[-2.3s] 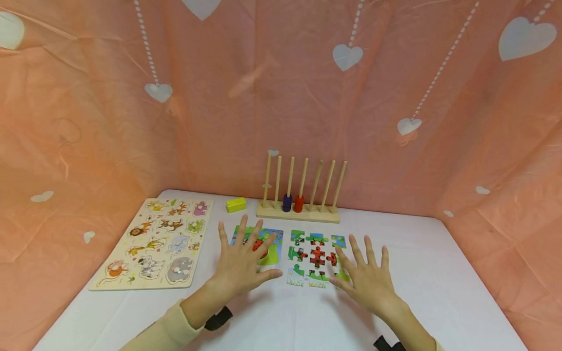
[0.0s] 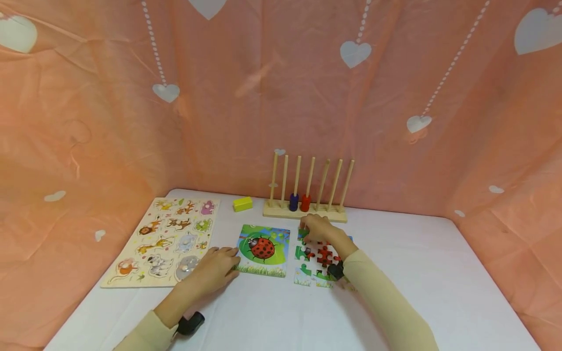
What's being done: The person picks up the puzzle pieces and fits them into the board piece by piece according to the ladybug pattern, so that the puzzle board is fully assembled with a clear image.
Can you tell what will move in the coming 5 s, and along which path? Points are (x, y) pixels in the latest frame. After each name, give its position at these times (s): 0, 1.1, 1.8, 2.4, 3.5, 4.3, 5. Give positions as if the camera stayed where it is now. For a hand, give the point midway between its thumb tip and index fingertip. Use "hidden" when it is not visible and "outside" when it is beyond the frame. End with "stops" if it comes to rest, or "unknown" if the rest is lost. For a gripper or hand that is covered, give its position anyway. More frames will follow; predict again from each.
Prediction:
green corner puzzle piece: (303, 234) (303, 232) (296, 230) (259, 230) (251, 231) stops
left hand: (237, 267) (236, 255) (237, 256) (237, 256) (245, 265) (242, 271) (241, 271)
right hand: (298, 237) (297, 236) (291, 227) (253, 231) (254, 252) (249, 255) unknown

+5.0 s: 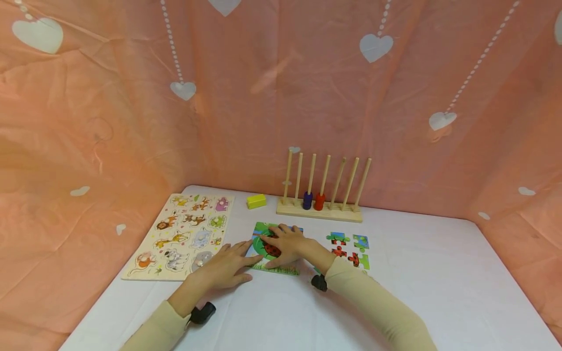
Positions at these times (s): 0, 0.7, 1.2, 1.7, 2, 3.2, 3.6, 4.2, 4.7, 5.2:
blue and green edge puzzle piece: (338, 238) (338, 238) (335, 237) (336, 236) (337, 235) (282, 226) (281, 228) stops

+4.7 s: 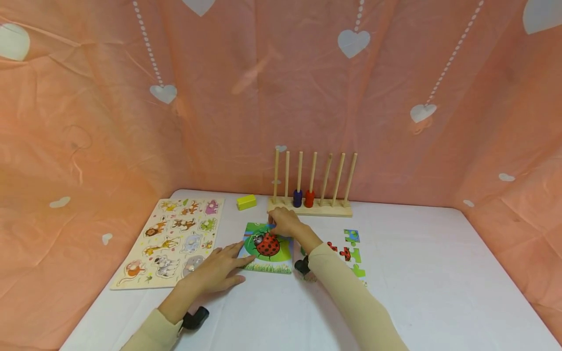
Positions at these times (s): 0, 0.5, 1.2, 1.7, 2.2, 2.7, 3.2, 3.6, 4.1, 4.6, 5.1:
right hand: (265, 231) (264, 231) (264, 231) (261, 228) (254, 245) unknown

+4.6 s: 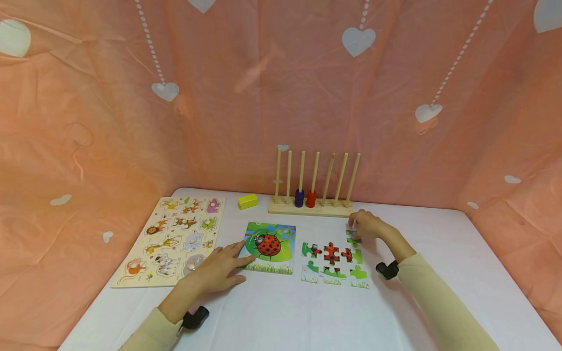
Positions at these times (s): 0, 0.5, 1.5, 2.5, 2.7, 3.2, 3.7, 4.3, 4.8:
blue corner puzzle piece: (353, 235) (353, 235) (345, 231) (283, 229) stops
right hand: (348, 234) (349, 237) (343, 231) (281, 227) (280, 227) (281, 233) (281, 234) stops

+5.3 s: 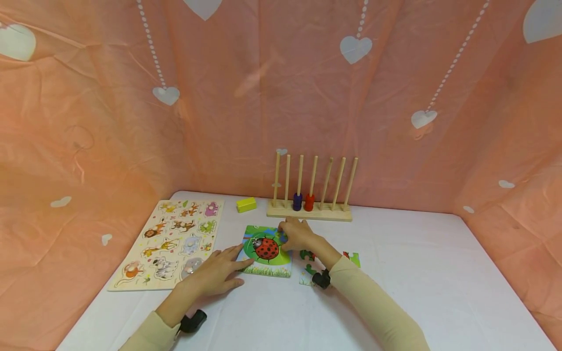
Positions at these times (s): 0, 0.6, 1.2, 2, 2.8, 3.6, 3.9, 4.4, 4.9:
right hand: (277, 242) (272, 238) (265, 263) (264, 261) (282, 246) (308, 255) (308, 255) (303, 254) (297, 246)

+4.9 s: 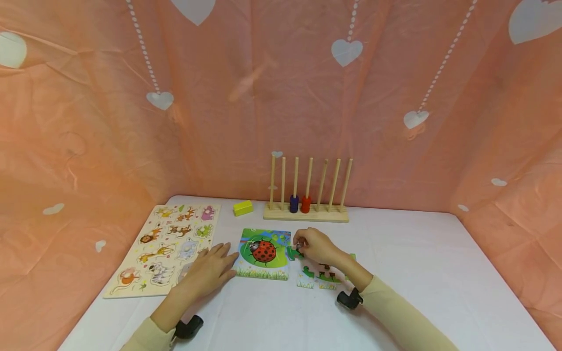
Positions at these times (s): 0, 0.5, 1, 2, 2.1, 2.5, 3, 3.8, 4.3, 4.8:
ladybug head puzzle piece: (296, 252) (261, 245) (255, 247) (254, 247) (254, 247) (249, 249) (247, 249) (248, 249) (248, 249) hidden
right hand: (294, 249) (264, 239) (260, 248) (256, 254) (256, 254) (250, 257) (247, 256) (241, 278) (236, 277) unknown

